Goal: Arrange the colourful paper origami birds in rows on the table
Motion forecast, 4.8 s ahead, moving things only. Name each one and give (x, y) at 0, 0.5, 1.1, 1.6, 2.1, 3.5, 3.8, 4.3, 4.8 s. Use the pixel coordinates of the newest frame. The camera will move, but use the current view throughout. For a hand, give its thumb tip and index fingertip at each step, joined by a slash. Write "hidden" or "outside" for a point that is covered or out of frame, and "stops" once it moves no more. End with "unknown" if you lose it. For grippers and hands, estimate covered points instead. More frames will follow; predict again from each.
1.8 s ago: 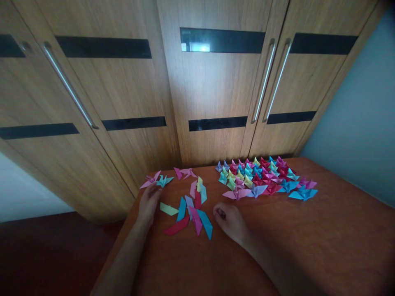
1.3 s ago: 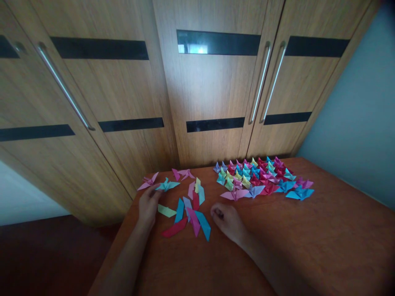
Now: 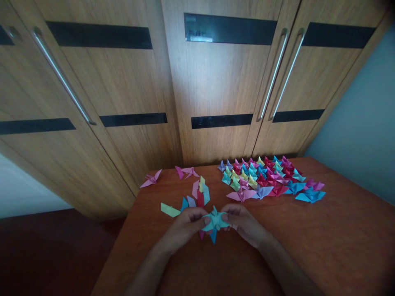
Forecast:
mint green origami crane: (215, 220) (217, 221) (214, 209) (212, 206) (210, 202) (292, 198) (291, 198) (291, 198) (297, 200)
left hand: (211, 220)/(212, 229) (206, 220)/(206, 226) (203, 212)/(203, 218) (203, 208)/(203, 217) (206, 206)/(206, 214) (210, 208)/(212, 220) (210, 208)/(212, 220) (210, 208)/(212, 220) (202, 203)/(204, 210)
right hand: (222, 217)/(220, 220) (233, 210)/(235, 220) (234, 200)/(234, 208) (234, 196)/(230, 200) (223, 207)/(222, 209) (297, 203)/(300, 203) (297, 202)/(299, 202) (296, 202)/(300, 201) (257, 203)/(256, 202)

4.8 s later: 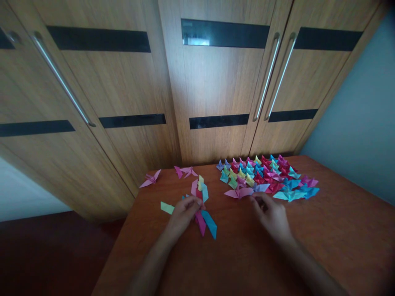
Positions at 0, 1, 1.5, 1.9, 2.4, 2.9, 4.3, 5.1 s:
pink origami crane: (188, 171) (191, 175) (197, 192) (213, 201) (213, 206) (217, 210) (219, 206) (224, 199)
left hand: (201, 200)/(203, 207) (189, 175)/(188, 176) (195, 195)/(197, 194) (204, 202)/(207, 199) (207, 211)/(210, 210) (208, 210)/(209, 214) (209, 208)/(208, 211) (213, 204)/(212, 210)
right hand: (253, 199)/(252, 199) (220, 209)/(218, 213) (212, 210)/(211, 198) (219, 204)/(215, 206) (219, 208)/(217, 211) (224, 208)/(223, 216) (230, 200)/(229, 203) (241, 195)/(238, 190)

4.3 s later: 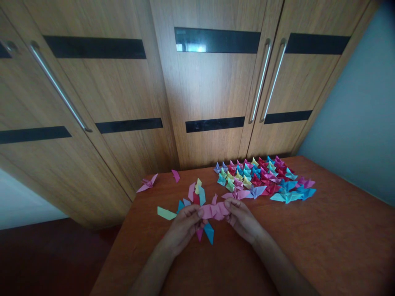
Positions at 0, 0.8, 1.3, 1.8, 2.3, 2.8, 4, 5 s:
pink origami crane: (215, 210) (220, 203) (253, 209) (273, 202) (268, 200) stops
pink origami crane: (147, 184) (147, 184) (147, 184) (147, 184) (147, 184) (147, 184) (147, 184) (160, 185)
left hand: (205, 212)/(204, 216) (209, 208)/(209, 214) (244, 208)/(246, 214) (250, 215)/(252, 219) (235, 217)/(237, 221) (237, 219)/(240, 222) (215, 197)/(218, 197) (158, 184)/(157, 187)
right hand: (226, 204)/(226, 207) (237, 198)/(235, 194) (258, 215)/(258, 217) (279, 210)/(280, 208) (273, 205)/(275, 204) (272, 205)/(276, 206) (247, 203)/(245, 206) (209, 207)/(210, 212)

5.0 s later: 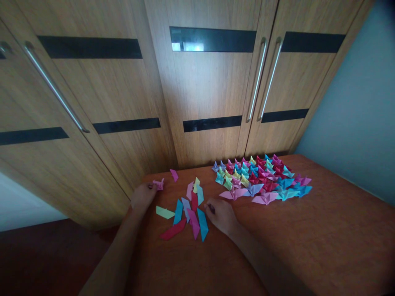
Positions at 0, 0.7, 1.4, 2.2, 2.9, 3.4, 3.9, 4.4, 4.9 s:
pink origami crane: (158, 185) (207, 202) (206, 205) (206, 210) (208, 205) (207, 202) (206, 199) (207, 200) (206, 206)
left hand: (156, 184)/(155, 187) (203, 203)/(202, 206) (201, 209)/(203, 211) (202, 212)/(205, 213) (203, 204)/(203, 207) (200, 200)/(198, 207) (206, 205)/(205, 208) (205, 207)/(205, 211) (203, 210)/(205, 215)
right hand: (207, 206)/(208, 211) (210, 201)/(207, 206) (212, 202)/(209, 207) (212, 208)/(209, 213) (215, 200)/(215, 202) (217, 198)/(218, 202) (212, 204)/(212, 207) (216, 200)/(217, 204) (216, 203)/(213, 202)

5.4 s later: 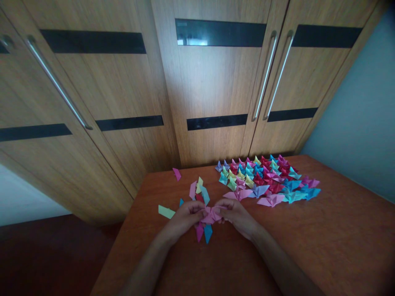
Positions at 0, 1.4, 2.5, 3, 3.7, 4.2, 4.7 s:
pink origami crane: (212, 215) (211, 197) (250, 204) stops
left hand: (210, 212)/(209, 217) (205, 200)/(203, 207) (209, 203)/(212, 211) stops
right hand: (217, 210)/(215, 213) (220, 204)/(223, 209) (258, 208)/(258, 208) (256, 208)/(258, 209) (281, 208)/(283, 206) (275, 205)/(276, 204) (281, 209)/(283, 210)

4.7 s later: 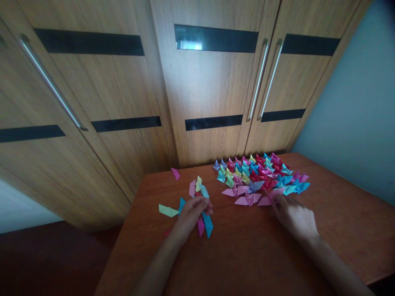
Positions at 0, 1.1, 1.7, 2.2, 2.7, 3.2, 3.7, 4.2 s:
magenta flat folded paper: (201, 226) (201, 226) (201, 226) (201, 226) (201, 226) (201, 226) (203, 213) (208, 215)
blue flat folded paper: (208, 224) (208, 224) (208, 224) (208, 224) (205, 212) (204, 211) (207, 211) (206, 214)
red flat folded paper: (167, 233) (167, 233) (167, 233) (167, 233) (186, 223) (186, 217) hidden hidden
lavender flat folded paper: hidden hidden hidden (192, 212) (192, 206) stops
left hand: (209, 199)/(212, 207) (210, 200)/(211, 207) (209, 200)/(212, 206) (195, 195)/(197, 200) (181, 225)/(181, 213) (184, 220)/(184, 211) (194, 221)/(194, 219) (191, 220)/(194, 222)
right hand: (275, 202)/(277, 203) (273, 199)/(276, 198) (272, 198)/(274, 198) (242, 224)/(240, 221) (205, 224)/(203, 206) (205, 214)/(205, 202) (207, 214)/(205, 205) (209, 218)/(206, 206)

